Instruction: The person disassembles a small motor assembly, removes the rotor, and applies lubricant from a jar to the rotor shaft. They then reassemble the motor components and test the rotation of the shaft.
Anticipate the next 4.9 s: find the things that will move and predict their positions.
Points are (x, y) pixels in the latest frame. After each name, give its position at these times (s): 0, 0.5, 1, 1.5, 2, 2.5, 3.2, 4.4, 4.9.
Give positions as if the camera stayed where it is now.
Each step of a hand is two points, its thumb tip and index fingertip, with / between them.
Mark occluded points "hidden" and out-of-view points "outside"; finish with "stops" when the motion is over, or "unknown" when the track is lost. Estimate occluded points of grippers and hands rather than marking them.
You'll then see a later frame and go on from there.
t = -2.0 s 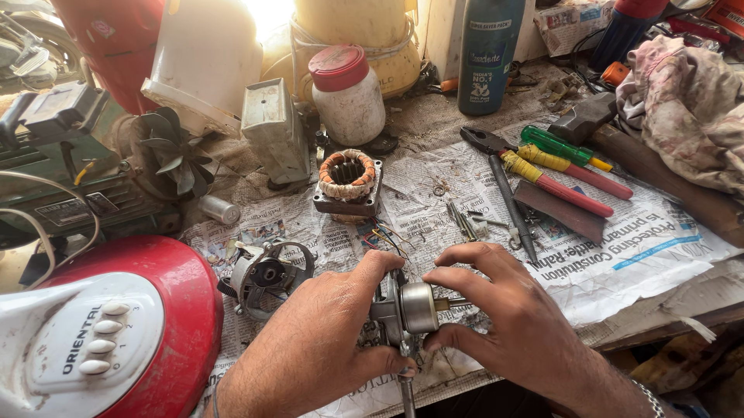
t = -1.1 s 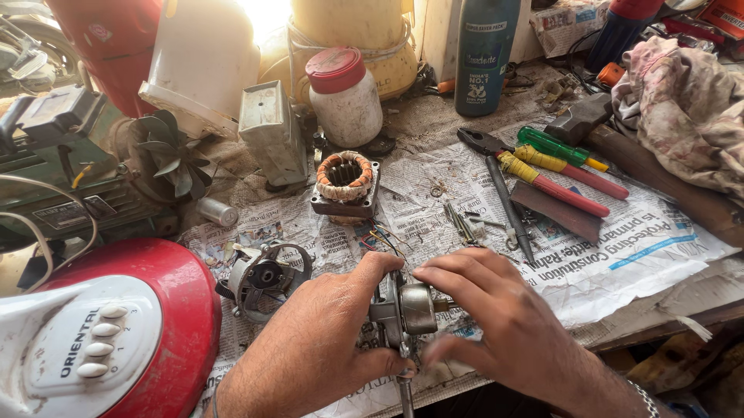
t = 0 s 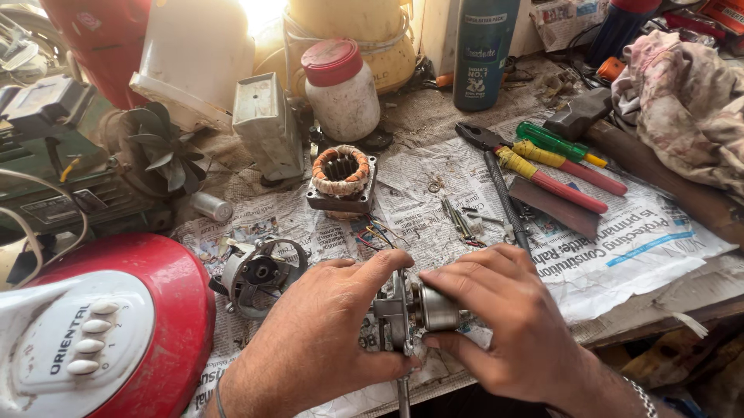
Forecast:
metal rotor with shaft: (438, 305) (438, 307) (410, 312) (432, 310) (423, 311) (432, 308) (430, 314) (494, 309) (504, 309)
motor end housing with rod: (395, 310) (391, 308) (382, 315) (390, 319) (381, 320) (392, 321) stops
left hand: (407, 369)/(403, 260) (397, 369)/(404, 252) (391, 373)/(391, 260) (386, 373)/(393, 260) (383, 375)/(382, 260) (392, 375)/(394, 264) (402, 373)/(400, 264) stops
right hand: (433, 343)/(426, 277) (445, 341)/(440, 282) (423, 356)/(409, 284) (444, 355)/(430, 292) (437, 350)/(419, 292) (444, 349)/(430, 297) (441, 344)/(425, 288) (510, 336)/(498, 304) (520, 345)/(506, 300)

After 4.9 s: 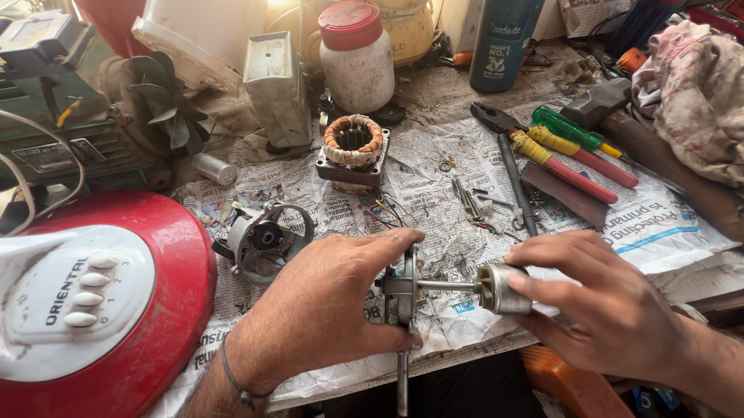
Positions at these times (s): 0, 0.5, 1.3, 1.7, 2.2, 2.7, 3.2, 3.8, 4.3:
metal rotor with shaft: (508, 289) (510, 289) (425, 286) (442, 279) (429, 281) (534, 280) (646, 241) (484, 261) (465, 261)
motor end housing with rod: (402, 288) (402, 289) (399, 288) (402, 281) (399, 282) (395, 282) (394, 281) (351, 270) (341, 258)
left hand: (404, 347)/(416, 236) (410, 347)/(416, 236) (404, 341)/(408, 230) (407, 342)/(408, 231) (405, 342)/(406, 231) (401, 341)/(400, 230) (394, 338)/(409, 221) (312, 318)/(344, 213) (304, 297)/(343, 203)
right hand: (520, 325)/(512, 279) (518, 332)/(511, 271) (442, 316)/(424, 256) (450, 297)/(430, 254) (442, 311)/(426, 267) (551, 314)/(537, 266) (699, 262)/(673, 231) (539, 248)/(454, 237) (511, 245)/(437, 241)

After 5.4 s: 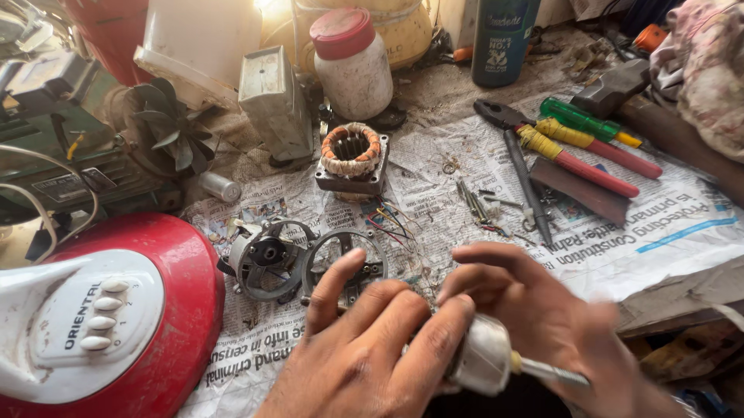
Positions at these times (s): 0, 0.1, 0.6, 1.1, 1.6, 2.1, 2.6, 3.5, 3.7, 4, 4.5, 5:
metal rotor with shaft: (480, 354) (488, 370) (460, 328) (461, 319) (451, 312) (443, 307) (447, 302) (439, 299) (440, 297) (437, 296) (442, 296) (444, 299)
folded brown sandpaper: (579, 192) (579, 192) (579, 192) (579, 192) (579, 192) (591, 175) (488, 301) (459, 316) (455, 321) (453, 299) (472, 296) (485, 259)
left hand: (432, 357)/(460, 300) (443, 374)/(467, 306) (428, 367)/(438, 276) (445, 351)/(444, 280) (444, 354)/(448, 278) (440, 351)/(433, 268) (454, 332)/(429, 267) (426, 323)/(429, 266) (427, 312)/(427, 264) (437, 315)/(423, 269) (446, 336)/(427, 267) (455, 335)/(426, 265)
right hand: (613, 324)/(453, 248) (606, 399)/(493, 252) (476, 375)/(474, 303) (468, 348)/(465, 291) (548, 211)/(562, 193) (614, 184)/(606, 168) (501, 311)/(520, 297) (482, 329)/(460, 307) (475, 338)/(456, 305) (483, 310)/(463, 290) (497, 305)/(473, 284) (523, 275)/(485, 248)

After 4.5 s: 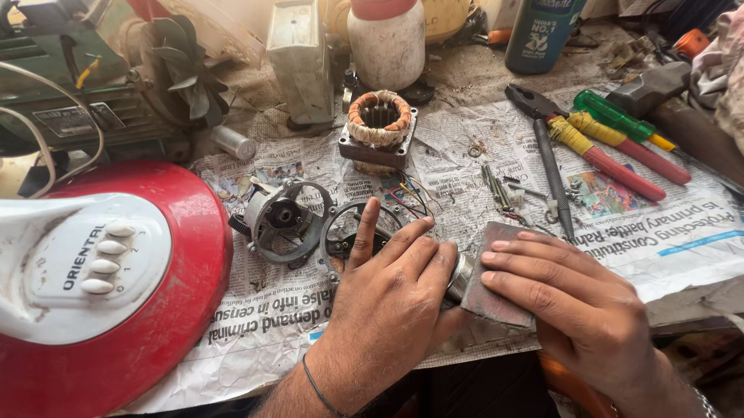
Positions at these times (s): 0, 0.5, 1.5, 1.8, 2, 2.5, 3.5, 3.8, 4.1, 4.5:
metal rotor with shaft: (462, 278) (464, 280) (464, 287) (459, 286) (454, 286) (447, 289) (434, 276) stops
folded brown sandpaper: (506, 276) (522, 241) (701, 132) stops
white plastic jar: (387, 46) (387, 46) (387, 46) (387, 50) (388, 51) (540, 134) (513, 219) (533, 266) (551, 278) (548, 267)
red jar lid: (382, 7) (382, 7) (382, 7) outside outside (607, 57) (554, 238) (591, 239) (590, 245) (611, 229)
left hand: (457, 318)/(446, 248) (467, 318)/(445, 246) (465, 319)/(456, 252) (463, 319)/(453, 252) (460, 314)/(447, 255) (442, 319)/(452, 270) (619, 274)/(487, 139) (622, 278)/(477, 138) (644, 284)/(471, 142) (635, 291)/(464, 161)
right hand: (515, 292)/(495, 268) (544, 265)/(512, 234) (462, 68)/(448, 25) (358, 21)/outside (359, 36)/outside (564, 149)/(576, 24) (534, 273)/(554, 184) (555, 279)/(514, 207) (581, 311)/(508, 201) (575, 316)/(508, 139)

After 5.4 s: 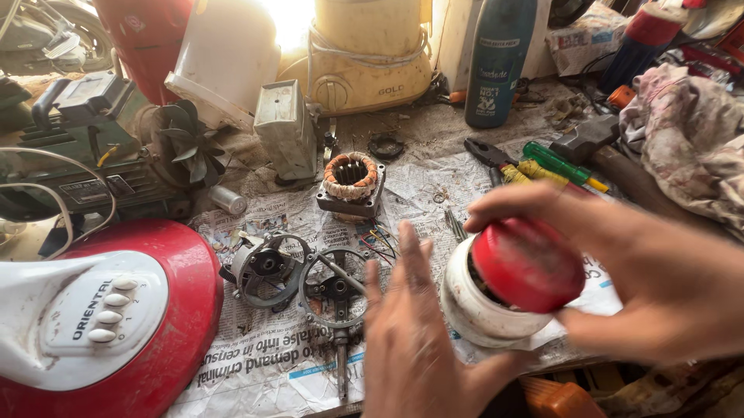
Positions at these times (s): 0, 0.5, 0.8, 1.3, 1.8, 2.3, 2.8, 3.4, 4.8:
metal rotor with shaft: (364, 295) (404, 322) (404, 331) stops
white plastic jar: (488, 300) (499, 290) (499, 290) (493, 315) (492, 319) (490, 319) (488, 317) (498, 296) (430, 219)
red jar lid: (527, 264) (456, 165) stops
left hand: (538, 358)/(396, 228) (419, 351)/(385, 298) (408, 361)/(384, 313) (405, 359)/(380, 314) (406, 362)/(380, 314) (408, 363)/(382, 313) (405, 364)/(380, 314) (407, 358)/(382, 308) (403, 364)/(380, 313)
right hand: (541, 305)/(480, 203) (460, 178)/(457, 108) (542, 353)/(506, 231) (524, 374)/(527, 308) (525, 380)/(526, 316) (520, 383)/(519, 316) (514, 384)/(510, 318) (482, 356)/(488, 294) (433, 266)/(418, 235)

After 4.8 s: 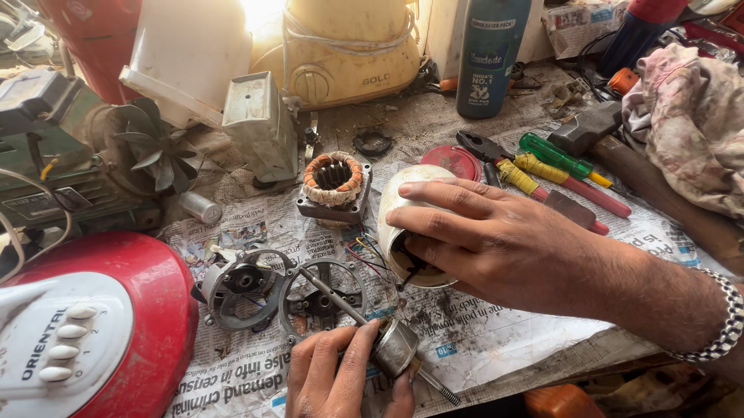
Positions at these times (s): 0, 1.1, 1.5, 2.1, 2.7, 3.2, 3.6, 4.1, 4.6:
metal rotor with shaft: (394, 346) (394, 346) (394, 348) (394, 349) (394, 351) (394, 350) (394, 349) (396, 348) (345, 313)
white plastic jar: (421, 226) (434, 208) (477, 193) (498, 266) (497, 293) (496, 289) (487, 298) (492, 290) (494, 289)
left hand: (396, 380)/(370, 326) (398, 382)/(371, 326) (396, 382)/(371, 326) (395, 383)/(371, 325) (396, 386)/(368, 330) (395, 386)/(368, 327) (396, 385)/(371, 328) (398, 386)/(375, 325) (487, 381)/(467, 248)
right hand: (426, 281)/(408, 247) (438, 264)/(425, 161) (496, 212)/(485, 131) (472, 325)/(530, 206) (465, 362)/(541, 265) (488, 354)/(527, 284) (469, 363)/(510, 295) (488, 364)/(525, 299) (505, 363)/(516, 280)

